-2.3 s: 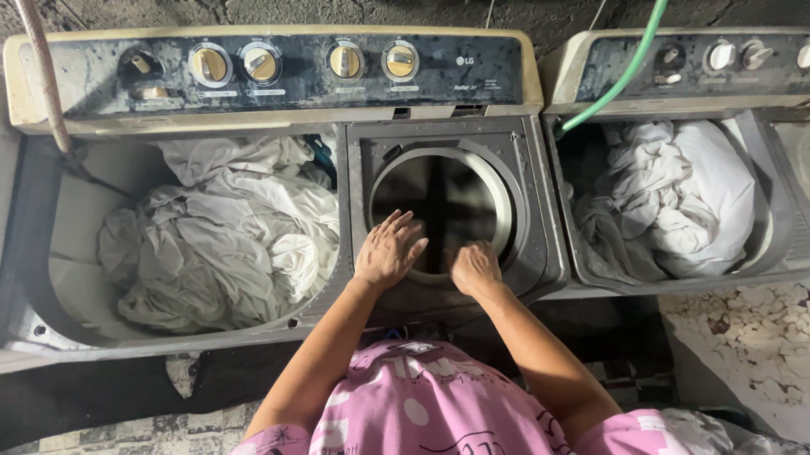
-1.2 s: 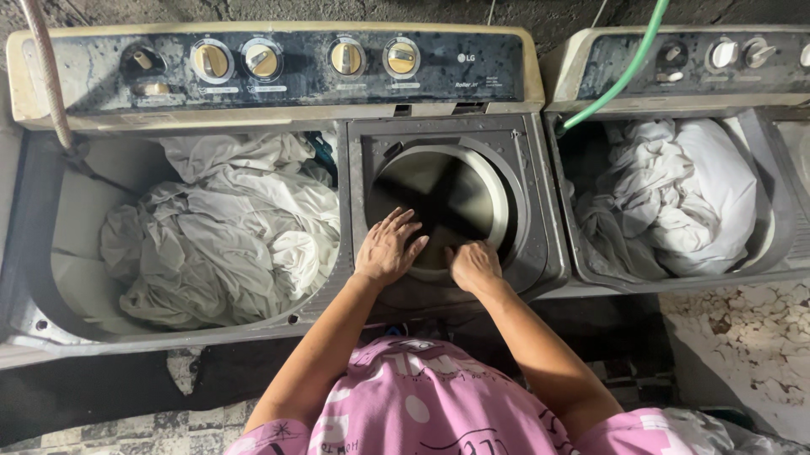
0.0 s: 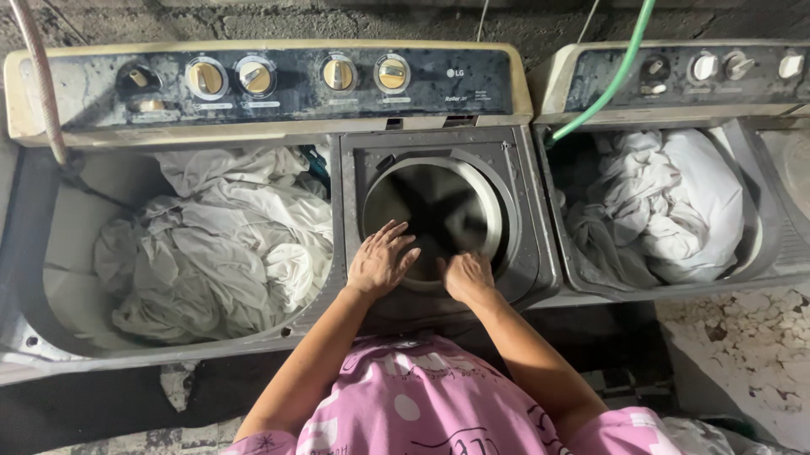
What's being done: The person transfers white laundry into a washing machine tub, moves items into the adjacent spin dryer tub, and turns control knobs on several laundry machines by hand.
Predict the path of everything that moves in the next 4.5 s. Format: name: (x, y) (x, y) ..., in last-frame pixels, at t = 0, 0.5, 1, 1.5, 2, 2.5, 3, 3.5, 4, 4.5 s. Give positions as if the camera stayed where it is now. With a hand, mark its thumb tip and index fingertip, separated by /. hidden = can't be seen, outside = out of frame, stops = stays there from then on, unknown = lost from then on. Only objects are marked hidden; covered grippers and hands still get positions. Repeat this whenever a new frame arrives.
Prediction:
left hand: (416, 253)/(411, 236) (400, 257)/(400, 239) (398, 286)/(399, 265) (328, 303)/(329, 281) (133, 347)/(129, 330) outside outside outside outside outside
right hand: (440, 259)/(458, 271) (446, 190)/(457, 191) (380, 74)/(396, 54) (374, 70)/(391, 54) (199, 252)/(212, 260) outside outside outside outside outside

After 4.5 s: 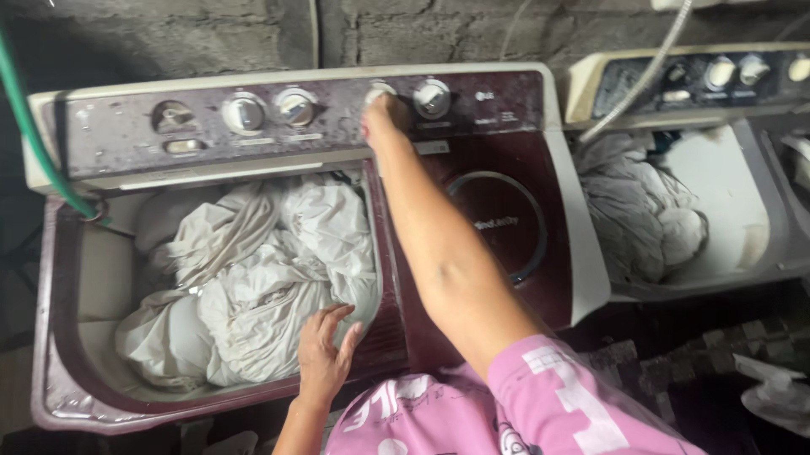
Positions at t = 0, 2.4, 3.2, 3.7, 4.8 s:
maroon spin dryer lid: (487, 230) (555, 29) (573, 58) stops
left hand: (359, 327)/(347, 311) (526, 46)/outside (471, 310)/(461, 287) (470, 291)/(446, 257) (481, 278)/(460, 243)
right hand: (381, 96)/(365, 107) (468, 292)/(477, 284) (486, 293)/(491, 281) (471, 279)/(485, 282) (464, 268)/(480, 281)

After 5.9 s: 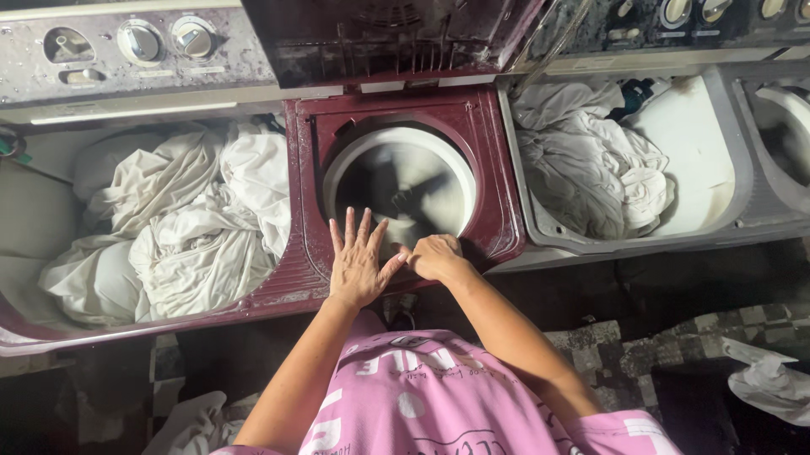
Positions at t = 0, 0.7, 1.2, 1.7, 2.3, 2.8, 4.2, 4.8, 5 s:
left hand: (406, 256)/(383, 218) (404, 255)/(380, 217) (403, 253)/(381, 214) (400, 252)/(379, 211) (398, 253)/(377, 213) (393, 251)/(372, 207) (395, 258)/(362, 211) (396, 260)/(366, 212) (397, 259)/(370, 212)
right hand: (399, 248)/(424, 261) (397, 247)/(422, 256) (394, 244)/(423, 255) (390, 243)/(417, 254) (390, 244)/(410, 250) (390, 242)/(410, 251) (386, 250)/(410, 262) (387, 247)/(413, 256) (387, 248)/(413, 264)

